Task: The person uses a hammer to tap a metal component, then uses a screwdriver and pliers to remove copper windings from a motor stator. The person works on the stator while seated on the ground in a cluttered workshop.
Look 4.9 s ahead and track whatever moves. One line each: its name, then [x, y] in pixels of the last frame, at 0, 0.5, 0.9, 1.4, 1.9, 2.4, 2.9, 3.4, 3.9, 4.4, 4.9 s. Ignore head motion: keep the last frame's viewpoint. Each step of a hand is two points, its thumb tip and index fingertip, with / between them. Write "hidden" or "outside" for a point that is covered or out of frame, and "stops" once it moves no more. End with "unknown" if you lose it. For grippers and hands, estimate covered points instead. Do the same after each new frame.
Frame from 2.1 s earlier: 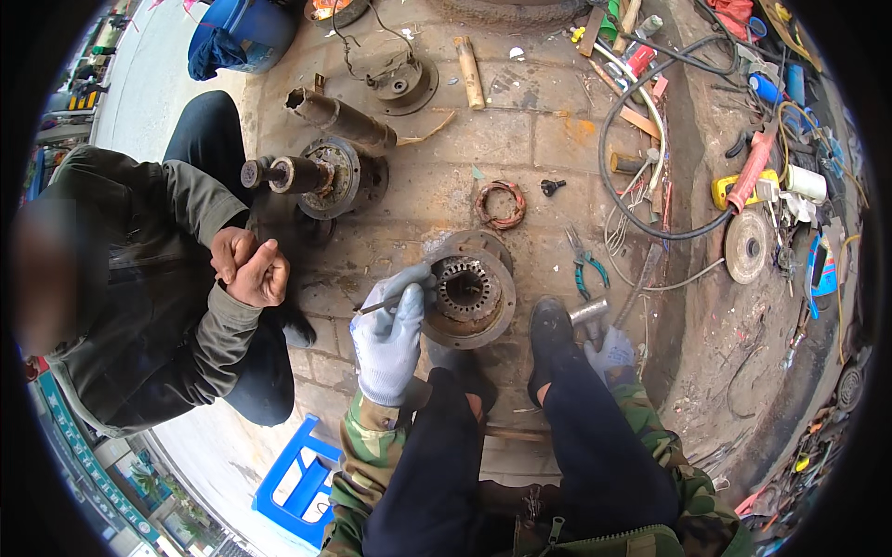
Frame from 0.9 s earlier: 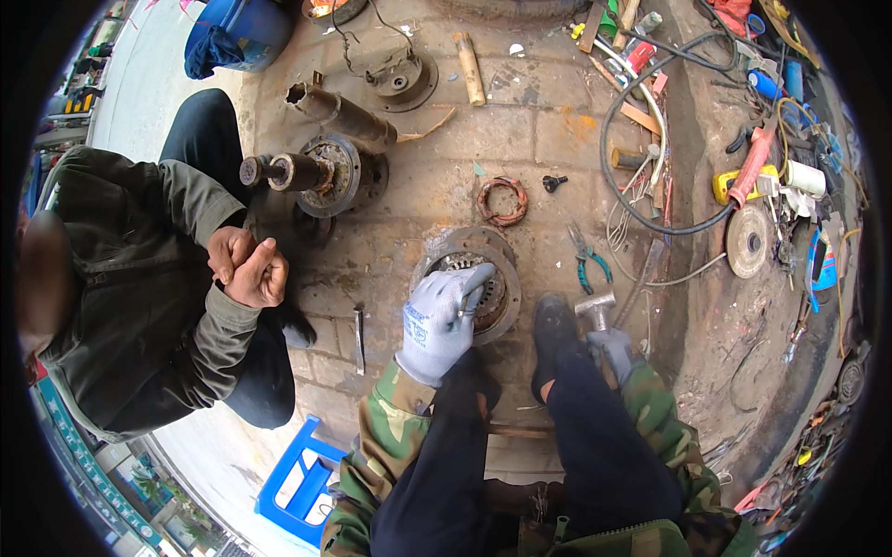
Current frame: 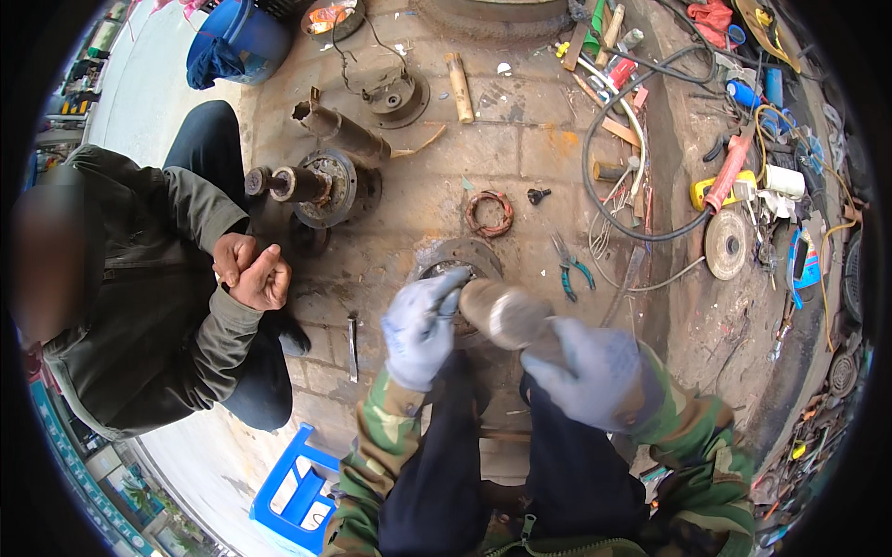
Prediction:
steel hammer with wooden handle: [513, 320] [550, 288] [506, 320] [449, 336] [496, 288] [579, 296] [580, 298] [541, 286] [437, 314] [529, 278] [543, 266]
thin dark metal punch: hidden [412, 287] [445, 297] [449, 298] [454, 299] [398, 299] [405, 285] [440, 300] [423, 291] [403, 282] hidden
left hand: [453, 295]/[456, 275] [434, 275]/[435, 259] [461, 297]/[466, 267] [479, 307]/[479, 274] [457, 296]/[466, 280] [422, 282]/[420, 263] [424, 277]/[423, 258] [445, 292]/[464, 267] [472, 300]/[467, 275] [421, 269]/[429, 255] [464, 270]/[463, 256]
right hand: [529, 367]/[547, 330] [549, 344]/[558, 316] [527, 371]/[539, 323] [490, 370]/[498, 318] [518, 333]/[536, 307] [574, 315]/[576, 323] [577, 318]/[580, 326] [549, 348]/[561, 319] [488, 350]/[500, 314] [538, 329]/[548, 312] [579, 298]/[574, 278]

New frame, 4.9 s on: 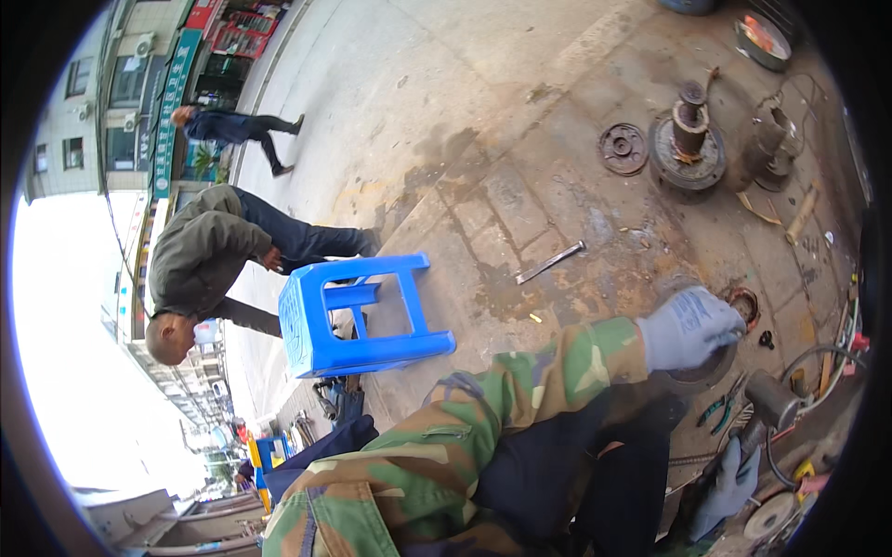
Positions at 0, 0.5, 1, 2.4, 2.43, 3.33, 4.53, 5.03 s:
steel hammer with wooden handle: [765, 408] [736, 378] [726, 366] hidden hidden [710, 412] stops
thin dark metal punch: hidden hidden hidden hidden hidden [761, 318] [663, 283] [671, 284]
left hand: [727, 341]/[735, 332] [708, 347]/[726, 338] [702, 355]/[719, 338] [690, 307]/[696, 281] [691, 308]/[697, 280] [712, 311]/[710, 305] [693, 292]/[703, 293] [698, 299]/[707, 296]
right hand: [740, 444]/[746, 427] [709, 428]/[730, 409] [702, 418]/[729, 401] [699, 321]/[687, 310] [701, 323]/[690, 317] [778, 340]/[771, 361] [673, 433]/[681, 439] [655, 432]/[666, 441]

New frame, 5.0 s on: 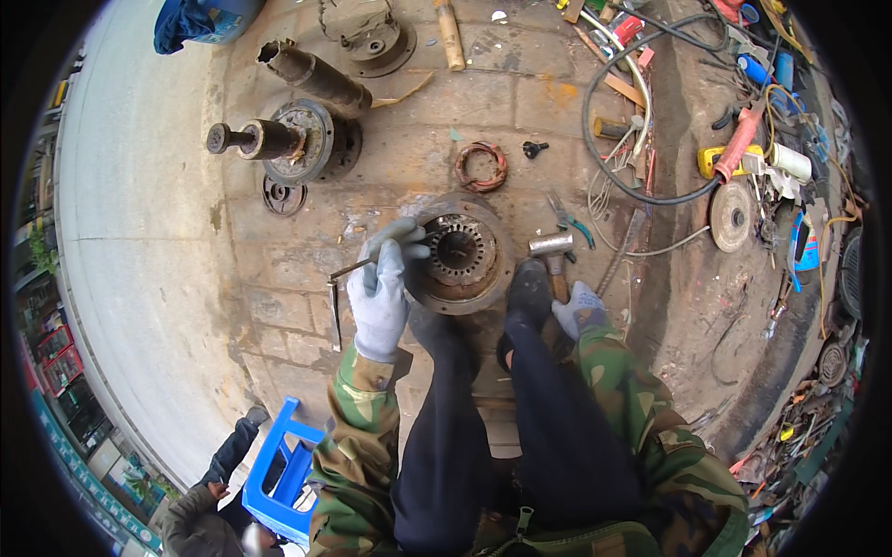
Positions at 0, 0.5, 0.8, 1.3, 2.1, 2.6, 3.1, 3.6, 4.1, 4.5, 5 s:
steel hammer with wooden handle: [553, 256] [552, 251] [552, 248] [425, 322] [436, 293] [568, 249] hidden hidden hidden [583, 288] [583, 288]
thin dark metal punch: [357, 265] [374, 264] [445, 275] hidden hidden [324, 309] [372, 299] [440, 214] hidden hidden hidden
left hand: [387, 244]/[404, 224] [404, 243]/[416, 224] [456, 246]/[463, 229] [470, 260]/[472, 227] [451, 250]/[462, 223] [364, 275]/[369, 255] [383, 291]/[381, 277] [455, 257]/[448, 255] [395, 260]/[394, 241] [373, 264]/[378, 249] [399, 225]/[426, 213]
right hand: [555, 303]/[574, 293] [555, 295]/[547, 287] [553, 271]/[546, 281] [513, 352]/[515, 301] [492, 341]/[511, 319] [567, 290]/[569, 296] [607, 279]/[614, 273] [512, 270]/[506, 237] [606, 223]/[608, 215] [620, 281]/[627, 280] [598, 254]/[605, 243]

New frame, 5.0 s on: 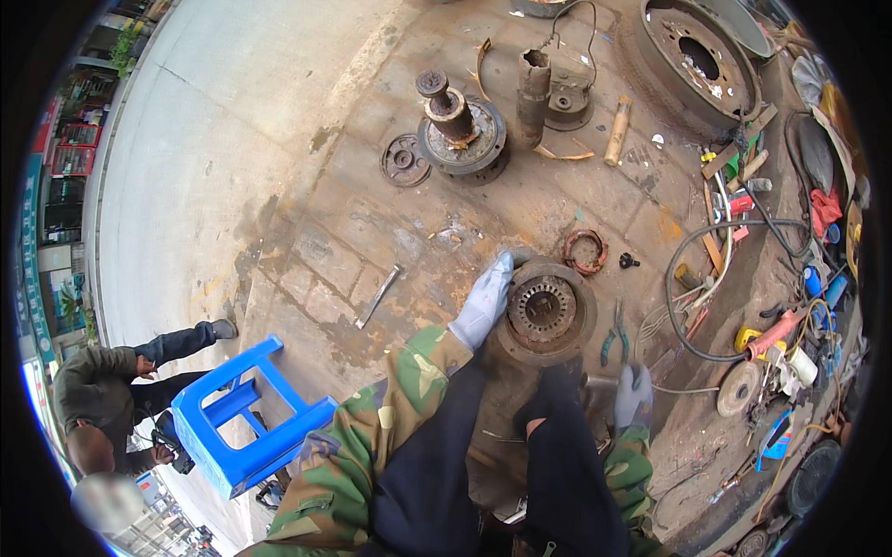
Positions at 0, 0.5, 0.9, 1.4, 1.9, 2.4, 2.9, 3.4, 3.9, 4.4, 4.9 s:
rusty cylindrical motor stator: [541, 308] [545, 321] [513, 334] [509, 342] [500, 374] [522, 292] [518, 301] [510, 283] [514, 270] [496, 257] [496, 253]
left hand: [506, 259]/[527, 262] [524, 262]/[529, 259] [477, 321]/[494, 329] [472, 333]/[490, 340] [466, 333]/[485, 334] [463, 270]/[482, 259] [465, 299]/[466, 281] [428, 273]/[437, 263] [507, 301]/[512, 275] [486, 288]/[490, 267] [482, 277]/[483, 256]
right hand: [625, 368]/[632, 363] [592, 279]/[559, 281] [545, 345]/[529, 348] [541, 344]/[523, 346] [555, 349]/[541, 345] [594, 282]/[570, 262] [587, 256]/[553, 256] [640, 387]/[630, 384] [573, 454]/[572, 457] [539, 455]/[540, 457] [556, 513]/[546, 515]

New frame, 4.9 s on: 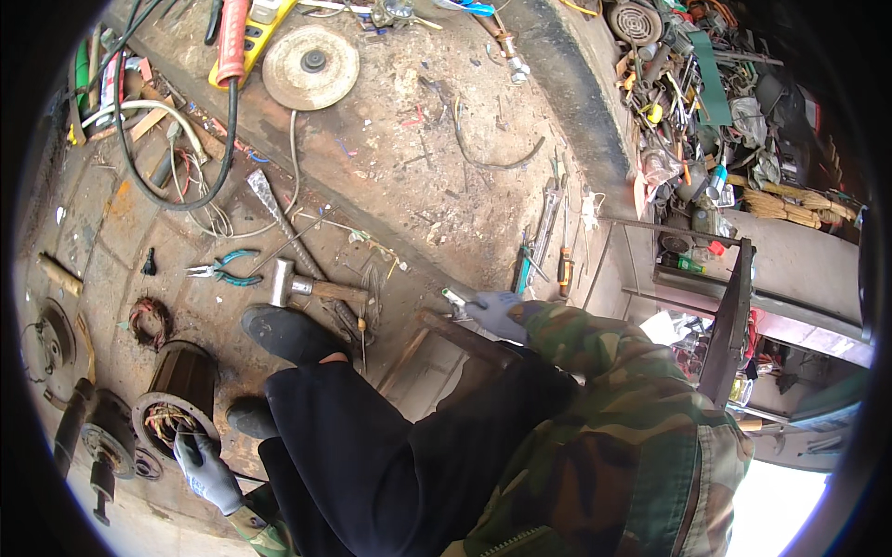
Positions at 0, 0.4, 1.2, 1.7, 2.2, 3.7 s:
left hand: [193, 434]/[180, 426] [191, 435]/[178, 427] [194, 437]/[180, 427] [192, 441]/[178, 433] [206, 435]/[189, 428] [217, 411]/[198, 409]
right hand: [467, 307]/[473, 308] [572, 277]/[576, 289] [437, 315]/[440, 311] [571, 274]/[577, 282] [465, 267]/[469, 267] [418, 266]/[420, 259]

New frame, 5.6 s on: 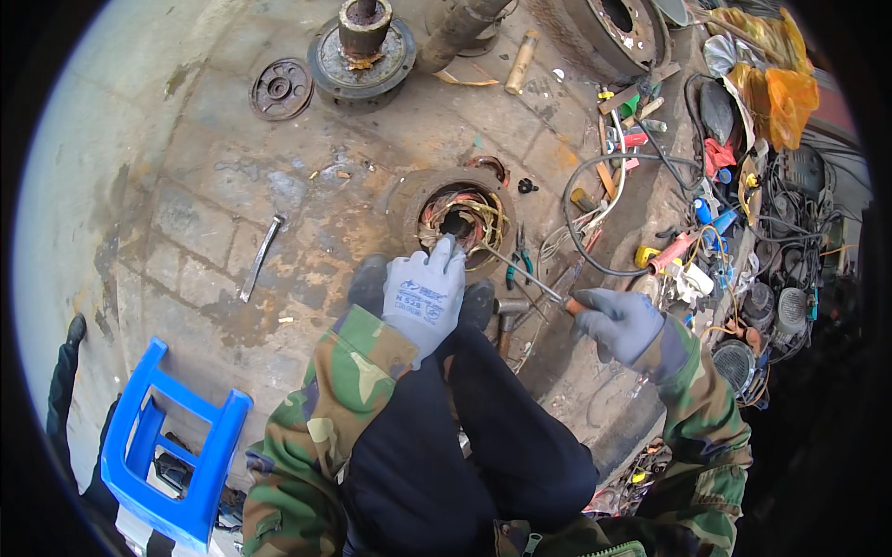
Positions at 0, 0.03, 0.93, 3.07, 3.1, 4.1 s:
long orange-handled screwdriver: [552, 292] [553, 292] [524, 296] [488, 284] [486, 284] [488, 200]
left hand: [456, 281]/[456, 253] [456, 281]/[456, 253] [456, 279]/[455, 253] [434, 262]/[436, 246] [434, 263]/[436, 245] [452, 242]/[440, 230]
right hand: [580, 320]/[575, 309] [580, 316]/[574, 313] [540, 316]/[531, 324] [493, 297]/[505, 291] [495, 301]/[507, 295] [483, 229]/[493, 231]

